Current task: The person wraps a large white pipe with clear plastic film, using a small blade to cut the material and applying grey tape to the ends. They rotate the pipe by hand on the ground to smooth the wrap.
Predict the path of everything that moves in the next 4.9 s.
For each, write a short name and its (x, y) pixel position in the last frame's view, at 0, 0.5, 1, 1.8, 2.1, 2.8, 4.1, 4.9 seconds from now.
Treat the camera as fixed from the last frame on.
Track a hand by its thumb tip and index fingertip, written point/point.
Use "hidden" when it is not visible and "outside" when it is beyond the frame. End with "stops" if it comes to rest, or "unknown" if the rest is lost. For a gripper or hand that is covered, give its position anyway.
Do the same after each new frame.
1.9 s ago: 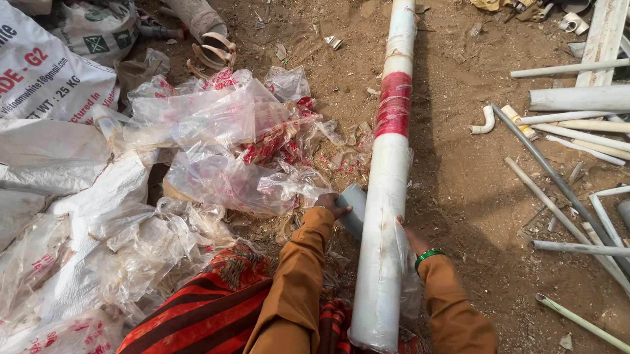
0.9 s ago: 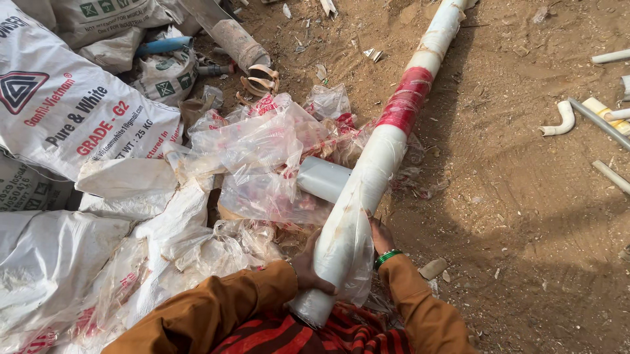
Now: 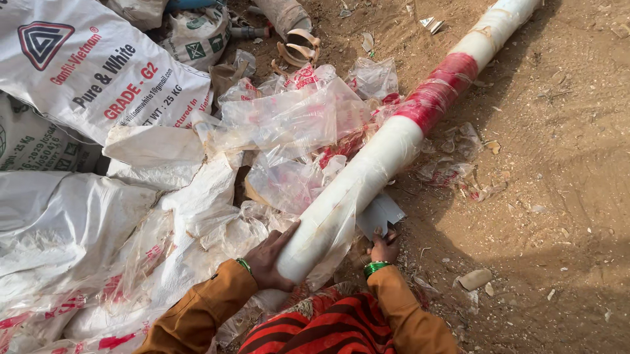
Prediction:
large white pipe with red band: (431, 100) (426, 106) (423, 96) (402, 94) (402, 92) (409, 100) (420, 100) (422, 104)
small knife with wooden handle: hidden (407, 247) (403, 183) (359, 152) (381, 172) (358, 151) (367, 156) (362, 162)
left hand: (291, 288)/(296, 220) (355, 207)/(329, 180) (350, 165)/(348, 162) (349, 156)/(349, 154) (348, 154)/(349, 151) (349, 157)/(349, 155) (358, 160)/(354, 162) (350, 179)/(353, 176)
right hand: (376, 226)/(378, 226) (405, 242)/(411, 241) (397, 181)/(402, 189) (367, 152)/(370, 148) (388, 171)/(389, 169) (367, 154)/(368, 151) (381, 163)/(379, 159) (374, 172)/(373, 172)

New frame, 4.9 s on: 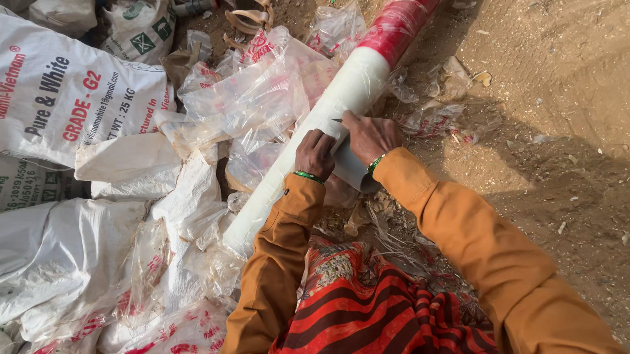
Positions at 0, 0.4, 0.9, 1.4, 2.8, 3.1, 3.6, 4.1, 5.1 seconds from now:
large white pipe with red band: (390, 33) (386, 36) (392, 42) (392, 37) (394, 40) (413, 61) (406, 44) (398, 42) (401, 46)
small knife with wooden handle: (340, 121) (364, 135) (346, 145) (345, 148) (366, 171) (374, 158) (337, 149) (341, 146) (356, 160)
left hand: (331, 143)/(332, 140) (332, 155)/(333, 152) (337, 170)/(319, 148) (332, 158)/(330, 154) (334, 169)/(336, 166) (339, 193)/(337, 191) (329, 161)/(302, 150) (316, 152)/(314, 146) (324, 179)/(330, 169)
right hand: (356, 129)/(355, 128) (375, 142)/(374, 140) (350, 147)/(351, 143) (360, 153)/(354, 148) (372, 172)/(365, 167) (370, 160)/(374, 159) (345, 152)/(348, 148) (356, 148)/(350, 142) (369, 161)/(362, 161)

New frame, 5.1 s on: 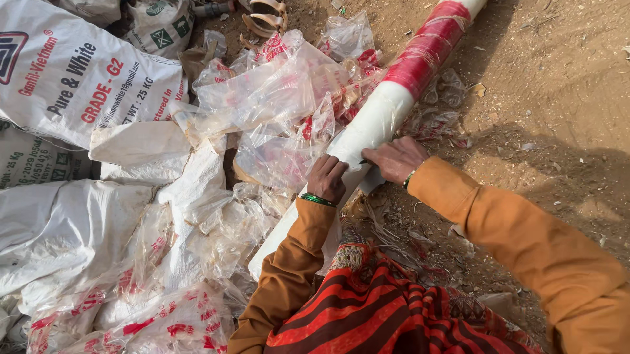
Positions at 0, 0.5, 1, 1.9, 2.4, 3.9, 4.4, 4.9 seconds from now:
large white pipe with red band: (419, 59) (427, 63) (416, 72) (393, 105) (390, 101) (430, 99) (473, 122) (472, 117)
small knife with wooden handle: (366, 161) (362, 153) (353, 153) (364, 141) (374, 157) (370, 190) (359, 178) (359, 213)
left hand: (336, 176)/(343, 167) (352, 164)/(333, 143) (346, 158)/(339, 147) (337, 148)/(339, 133) (336, 156)/(343, 147) (320, 169)/(318, 162) (337, 171)/(330, 152) (332, 155)/(331, 153)
right hand: (379, 164)/(372, 163) (377, 161)/(372, 156) (369, 158)/(367, 155) (375, 153)/(375, 149) (380, 166)/(380, 165) (357, 189)/(362, 191) (343, 184)/(353, 178) (349, 208)/(354, 208)

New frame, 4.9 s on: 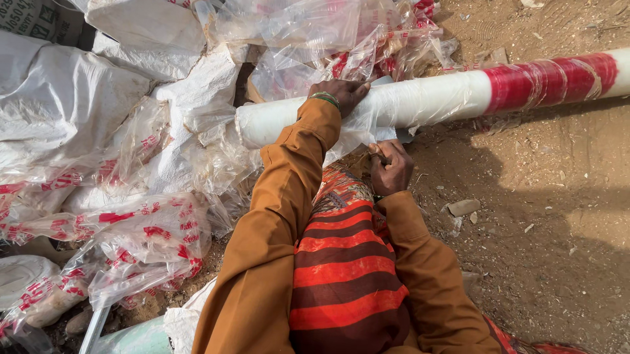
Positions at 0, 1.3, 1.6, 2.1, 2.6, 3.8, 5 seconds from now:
large white pipe with red band: (532, 86) (564, 113) (560, 104) (556, 74) (569, 72) (521, 52) (567, 87)
small knife with wooden handle: (381, 155) (401, 145) (428, 156) (424, 180) (443, 160) (420, 84) (394, 171)
left hand: (369, 88)/(363, 88) (357, 156)/(362, 123) (361, 107)/(360, 92) (399, 94)/(406, 63) (414, 97)/(414, 67) (383, 72)/(386, 69) (441, 123)/(418, 136)
right hand: (372, 147)/(377, 149) (392, 145)/(401, 136) (410, 151)/(420, 135) (432, 168)/(425, 162) (445, 161)/(442, 158) (421, 87)/(426, 78) (415, 145)/(403, 145)

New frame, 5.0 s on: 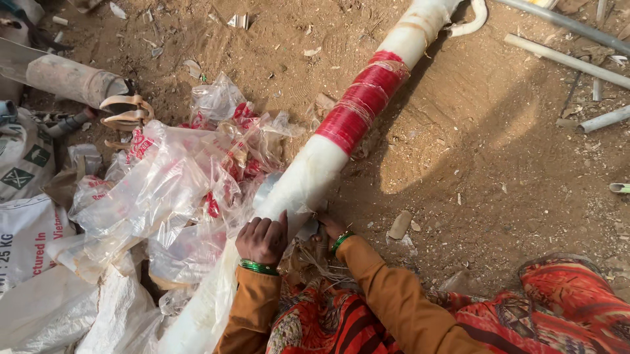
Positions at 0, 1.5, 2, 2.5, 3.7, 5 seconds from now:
large white pipe with red band: (357, 108) (382, 150) (460, 129) (459, 136) (474, 145) (480, 141)
small knife with wooden handle: (319, 241) (401, 174) (473, 163) (459, 225) (359, 210) hidden
left hand: (283, 211)/(273, 235) (278, 251)/(265, 276) (329, 196)/(308, 214) (330, 222)/(326, 192) (345, 214)/(351, 207) (349, 209)/(355, 205)
right hand: (316, 211)/(310, 216) (432, 131)/(401, 133) (495, 118)/(471, 133) (453, 202)/(449, 208) (371, 212)/(365, 207) (394, 243)/(392, 237)

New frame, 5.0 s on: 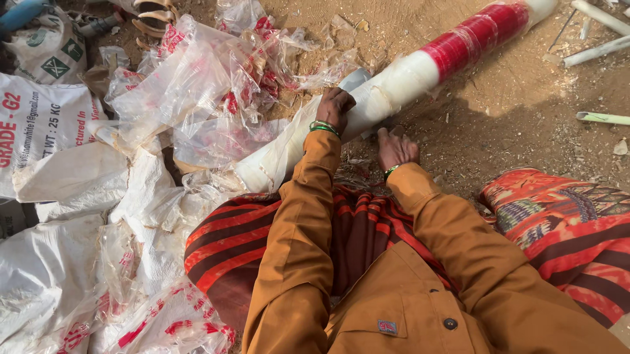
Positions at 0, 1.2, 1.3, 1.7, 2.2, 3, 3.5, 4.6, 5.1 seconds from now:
large white pipe with red band: (469, 42) (456, 53) (459, 57) (456, 64) (467, 59) (474, 56) (471, 59) (478, 56) (478, 63)
small knife with wooden handle: hidden hidden hidden (381, 125) (358, 119) (357, 118) (354, 122) (361, 121) hidden
left hand: (349, 111)/(354, 107) (341, 119)/(342, 116) (340, 118)/(341, 116) (329, 118)/(318, 109) (348, 122)/(334, 132) (333, 101)/(321, 91) (333, 148)/(325, 144) (337, 157)/(335, 149) (339, 172)/(341, 157)
right hand: (386, 145)/(385, 141) (363, 136)/(363, 130) (367, 145)/(367, 139) (370, 132)/(376, 117) (351, 126)/(353, 110) (349, 128)/(354, 111) (350, 126)/(351, 110) (356, 128)/(357, 111) (353, 136)/(352, 112)

